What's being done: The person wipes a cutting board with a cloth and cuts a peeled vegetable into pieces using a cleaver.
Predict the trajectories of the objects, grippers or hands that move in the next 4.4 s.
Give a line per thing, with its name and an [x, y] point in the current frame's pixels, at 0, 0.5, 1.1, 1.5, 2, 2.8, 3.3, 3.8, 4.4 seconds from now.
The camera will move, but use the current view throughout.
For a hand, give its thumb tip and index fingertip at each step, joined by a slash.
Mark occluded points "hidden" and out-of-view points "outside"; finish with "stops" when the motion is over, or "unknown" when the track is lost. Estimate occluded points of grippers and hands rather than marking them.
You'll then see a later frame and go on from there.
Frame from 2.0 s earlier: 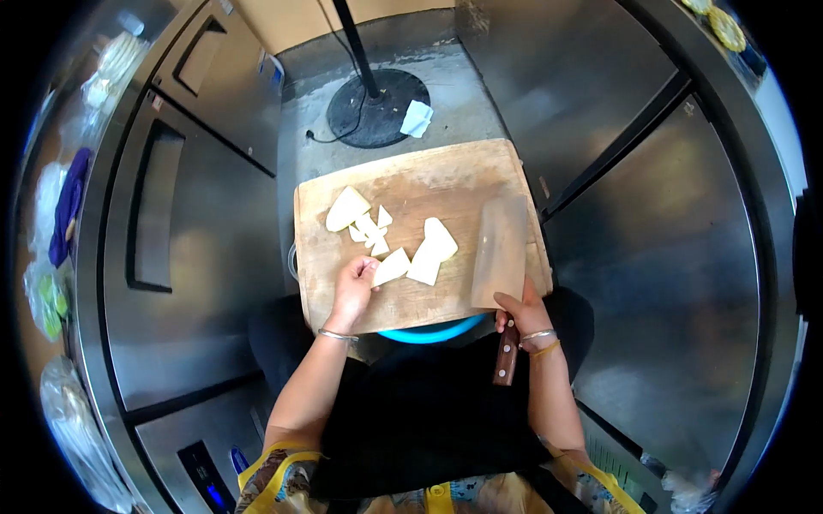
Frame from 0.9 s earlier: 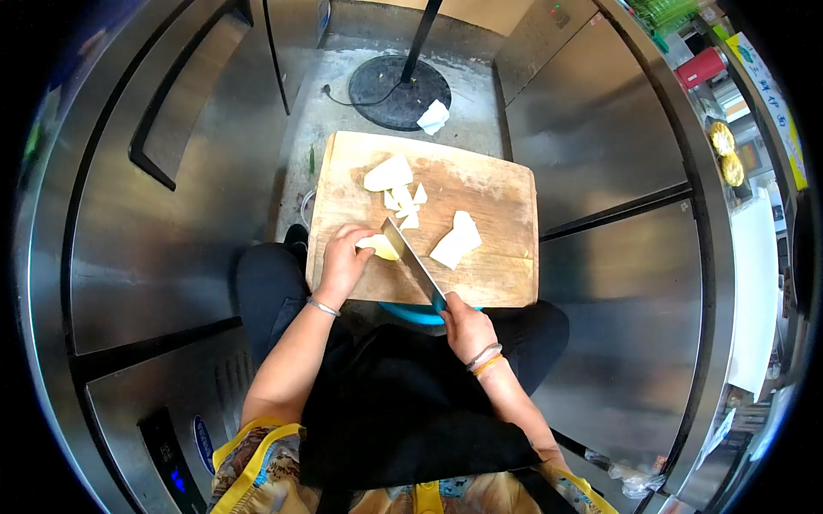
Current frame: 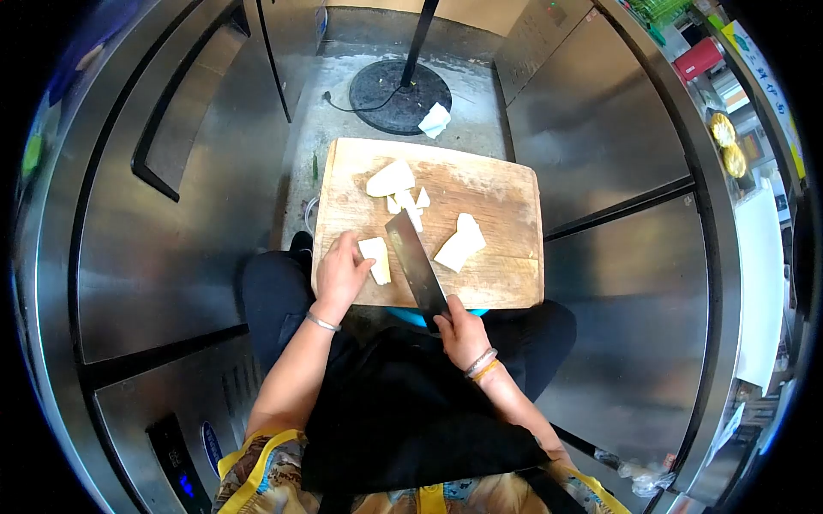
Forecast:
steel cleaver with wooden handle: [417, 266] [391, 267] [392, 265] [390, 264] [399, 267] [416, 265] [395, 260] [395, 261] [390, 254]
right hand: [437, 317]/[447, 312] [418, 319]/[424, 312] [420, 321]/[424, 315] [424, 322]/[425, 311] [429, 322]/[432, 312] [444, 318]/[451, 312] [442, 306]/[440, 296] [445, 302]/[441, 292] [440, 294]/[432, 280]

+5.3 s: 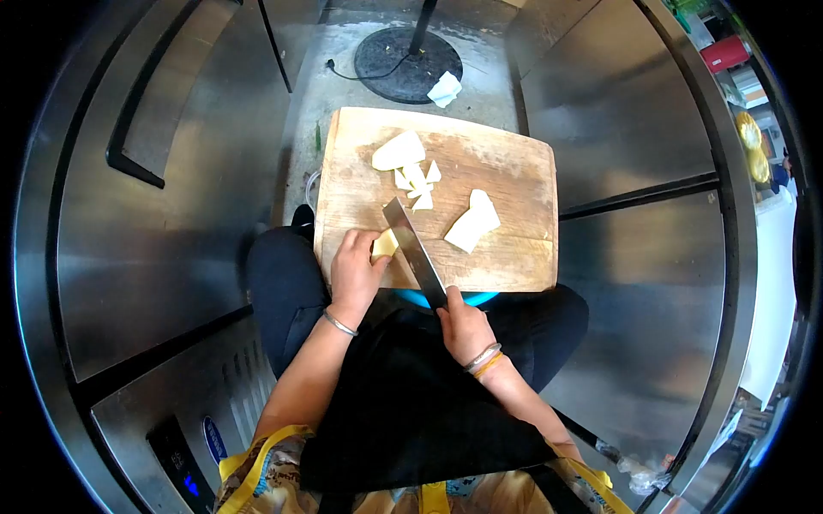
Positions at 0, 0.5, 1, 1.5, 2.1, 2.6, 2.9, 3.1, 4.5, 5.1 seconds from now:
peeled pale vegetable wedge: [383, 245] [386, 245] [388, 244] [387, 236] [384, 238] [366, 230] [378, 227] [377, 223] [374, 233] [377, 232]
left hand: [384, 257]/[378, 236] [385, 258]/[378, 238] [387, 258]/[377, 239] [388, 249]/[377, 230] [385, 248]/[377, 232] [361, 236]/[357, 222] [372, 232]/[369, 217] [368, 230]/[367, 218] [371, 247]/[368, 226] [372, 244]/[367, 227]
right hand: [441, 311]/[449, 299] [439, 315]/[442, 303] [450, 315]/[445, 299] [454, 304]/[449, 290] [453, 293]/[447, 277] [460, 312]/[464, 302] [463, 302]/[469, 290] [457, 298]/[458, 288] [454, 305]/[452, 294] [447, 311]/[444, 297]

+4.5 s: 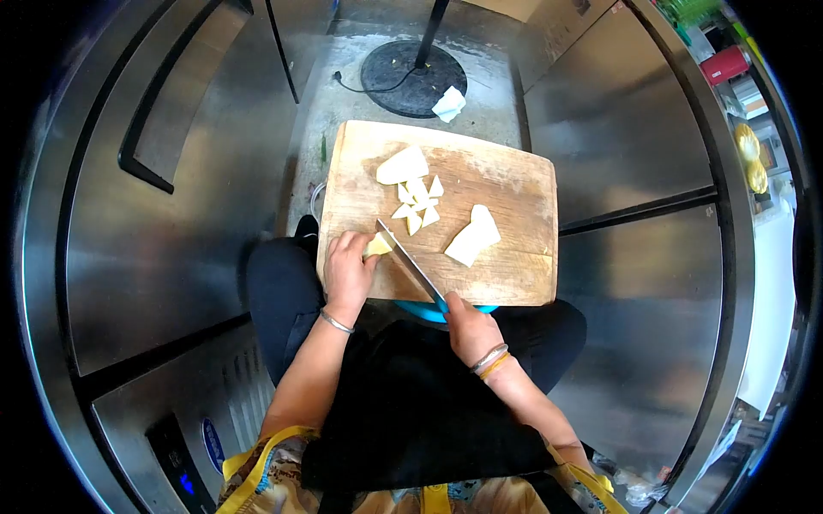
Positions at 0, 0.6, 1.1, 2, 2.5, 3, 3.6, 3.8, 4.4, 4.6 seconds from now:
steel cleaver with wooden handle: [410, 262] [403, 265] [403, 260] [400, 256] [410, 248] [403, 259] [399, 260] [398, 259] [510, 272] [528, 285]
left hand: [374, 258]/[371, 238] [375, 256]/[371, 240] [375, 256]/[370, 239] [372, 250]/[369, 232] [379, 255]/[381, 233] [374, 255]/[370, 238] [372, 251]/[365, 240] [375, 251]/[366, 246] [414, 225]/[412, 227] [494, 345]/[490, 352]
right hand: [454, 317]/[452, 307] [447, 323]/[444, 309] [445, 319]/[443, 309] [441, 316]/[439, 292] [446, 294]/[449, 277] [441, 314]/[444, 300] [442, 314]/[437, 295] [434, 307]/[434, 287] [512, 328]/[523, 316] [523, 328]/[531, 312]

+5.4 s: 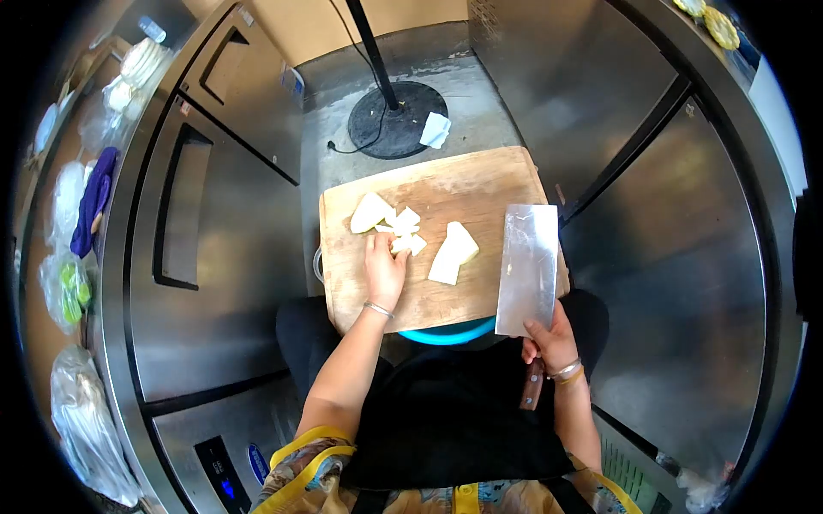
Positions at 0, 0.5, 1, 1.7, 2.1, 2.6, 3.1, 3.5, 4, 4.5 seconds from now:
steel cleaver with wooden handle: [527, 274] [531, 272] [529, 275] [525, 272] [488, 287] [417, 299] [377, 288] [376, 286] [377, 286] [399, 270]
long tapered peeled vegetable piece: [445, 263] [445, 263] [445, 263] [452, 277] [381, 292] stops
left hand: [406, 255]/[392, 237] [367, 222]/[353, 195] [360, 238]/[343, 216] [452, 285]/[441, 270] [368, 305]/[363, 293] [374, 304]/[368, 276] [348, 293]/[333, 270] [332, 285]/[326, 260] [339, 289]/[326, 270] [372, 299]/[373, 271]
right hand: [527, 321]/[532, 297] [530, 321]/[535, 299] [528, 322]/[535, 299] [525, 318]/[530, 300] [499, 337]/[502, 316] [453, 343]/[456, 332] [423, 315]/[423, 309] [429, 310]/[417, 300] [432, 309]/[424, 301] [440, 311]/[443, 301]

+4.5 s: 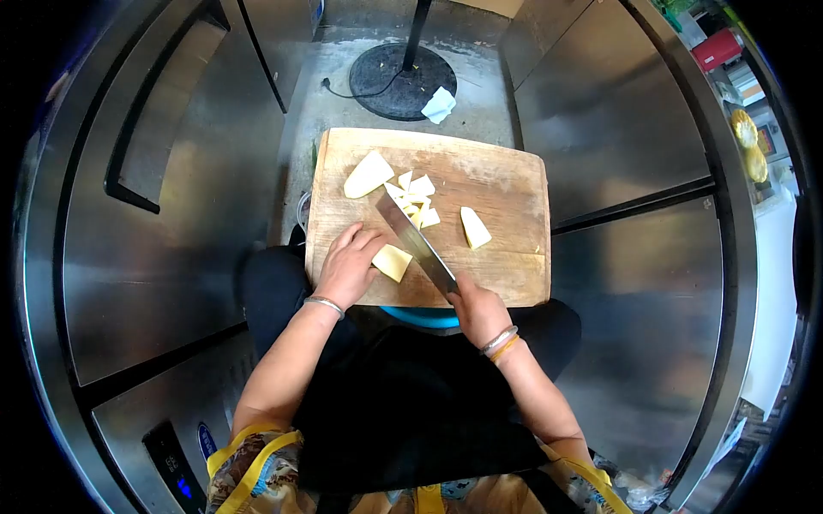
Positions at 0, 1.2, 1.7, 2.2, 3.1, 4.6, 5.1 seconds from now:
steel cleaver with wooden handle: [417, 243] [377, 250] [377, 251] [378, 247] [387, 246] [469, 286] [465, 282]
long tapered peeled vegetable piece: [390, 261] [379, 251] [379, 251] [379, 251] [379, 251] [450, 275] [451, 274]
left hand: [371, 266]/[385, 236] [351, 250]/[332, 225] [351, 249]/[338, 226] [342, 220]/[344, 230] [337, 214]/[346, 227] [440, 289]/[438, 275] [440, 288]/[437, 276]
right hand: [453, 297]/[459, 287] [441, 277]/[430, 268] [440, 275]/[434, 270] [443, 273]/[434, 266] [445, 268]/[434, 259] [476, 345]/[486, 336] [473, 349]/[481, 336]

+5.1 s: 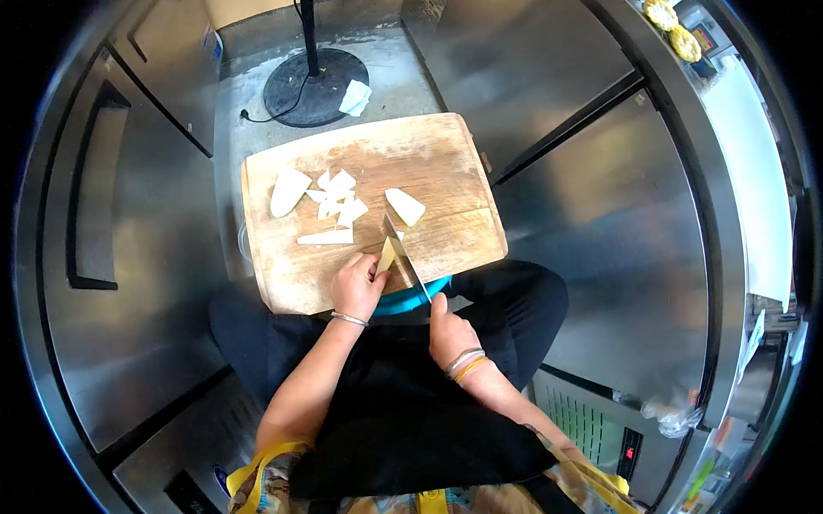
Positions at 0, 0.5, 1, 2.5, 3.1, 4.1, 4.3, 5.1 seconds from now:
steel cleaver with wooden handle: [406, 260] [414, 250] [399, 269] [390, 274] [386, 277] [475, 244] [489, 239] [505, 231]
long tapered peeled vegetable piece: [386, 257] [375, 256] [371, 258] [354, 275] [357, 276] [363, 249] [363, 249] hidden
left hand: [385, 273]/[379, 262] [366, 268]/[369, 255] [365, 266]/[362, 257] [358, 285]/[347, 280] [364, 284]/[351, 280] [368, 259]/[361, 248] [361, 261]/[359, 245] [392, 240]/[397, 235]
right hand: [436, 323]/[439, 308] [443, 305]/[450, 292] [454, 311]/[447, 300] [422, 323]/[428, 310] [415, 326]/[422, 313] [482, 290]/[484, 270] [496, 281]/[497, 263] [514, 277]/[508, 254]

